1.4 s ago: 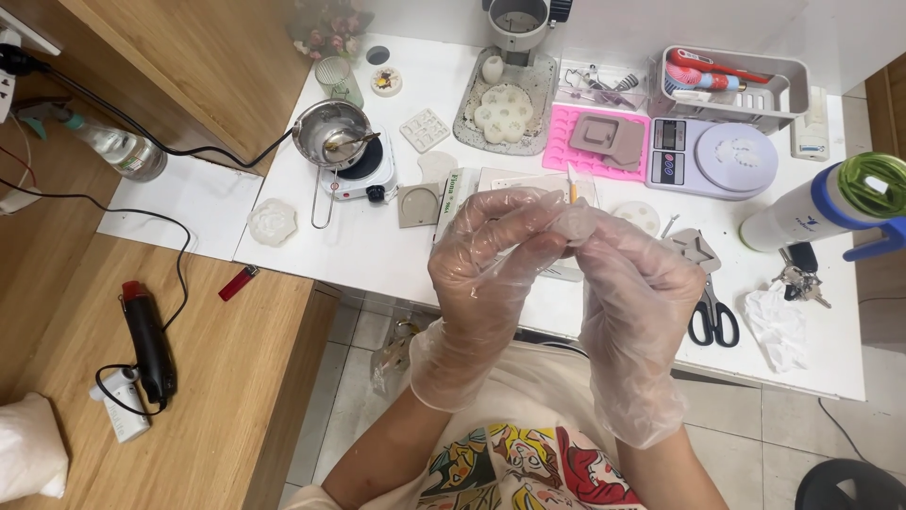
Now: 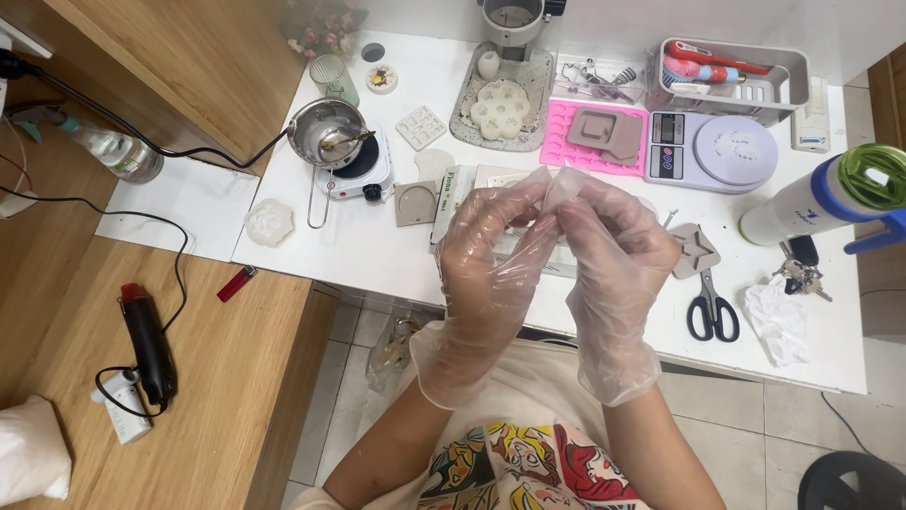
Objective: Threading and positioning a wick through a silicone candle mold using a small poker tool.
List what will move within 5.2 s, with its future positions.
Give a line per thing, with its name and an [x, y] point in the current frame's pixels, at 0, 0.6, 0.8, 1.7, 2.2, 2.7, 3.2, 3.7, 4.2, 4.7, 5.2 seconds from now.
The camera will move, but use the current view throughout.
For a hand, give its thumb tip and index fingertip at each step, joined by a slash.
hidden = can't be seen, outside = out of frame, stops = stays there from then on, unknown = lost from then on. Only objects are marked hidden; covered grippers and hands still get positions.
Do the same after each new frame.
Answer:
small translucent silicone candle mold: [563, 188] [562, 186] [566, 182] [566, 199] [548, 215] [528, 222] [520, 203] [533, 201] [553, 231] [516, 171] hidden
left hand: [555, 219]/[543, 182] [544, 215]/[536, 195] [548, 228]/[547, 202] [542, 244]/[528, 198] [545, 231]/[532, 196] [540, 239]/[519, 206] [526, 226]/[513, 201] [533, 225]/[525, 200] [559, 245]/[534, 201] [522, 180]/[520, 150] [523, 207]/[529, 170]
right hand: [570, 206]/[575, 182] [565, 206]/[573, 187] [569, 204]/[579, 185] [575, 222]/[575, 197] [559, 237]/[557, 200] [551, 268]/[549, 189] [559, 254]/[553, 183] [559, 241]/[541, 193] [601, 252]/[605, 175] [759, 232]/[742, 196] [783, 249]/[764, 223]

